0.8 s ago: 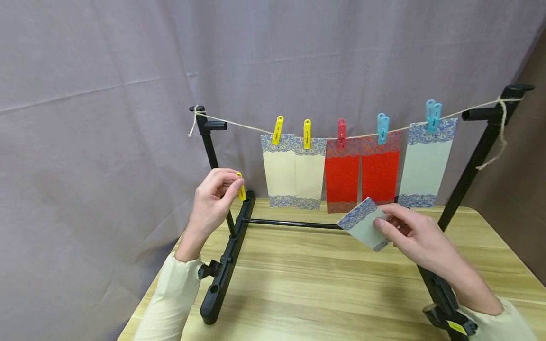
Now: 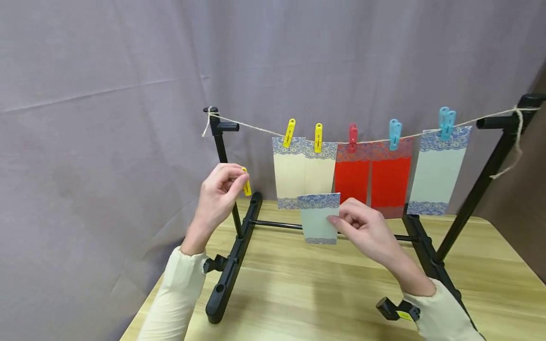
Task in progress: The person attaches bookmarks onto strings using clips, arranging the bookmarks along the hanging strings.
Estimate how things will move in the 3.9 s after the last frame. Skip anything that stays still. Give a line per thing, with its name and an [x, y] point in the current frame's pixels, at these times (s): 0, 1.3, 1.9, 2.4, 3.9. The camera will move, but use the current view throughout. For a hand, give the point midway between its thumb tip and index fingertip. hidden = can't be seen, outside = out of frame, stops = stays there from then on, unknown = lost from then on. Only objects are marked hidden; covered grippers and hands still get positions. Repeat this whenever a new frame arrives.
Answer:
yellow clothespin: [247, 183] [244, 124] [240, 105] [245, 103] [249, 120]
pale blue bookmark with patterned ends: [320, 218] [292, 185] [281, 173] [264, 170] [256, 170]
left hand: [257, 178] [251, 115] [248, 97] [252, 96] [259, 109]
right hand: [343, 222] [320, 198] [298, 202] [274, 202] [256, 196]

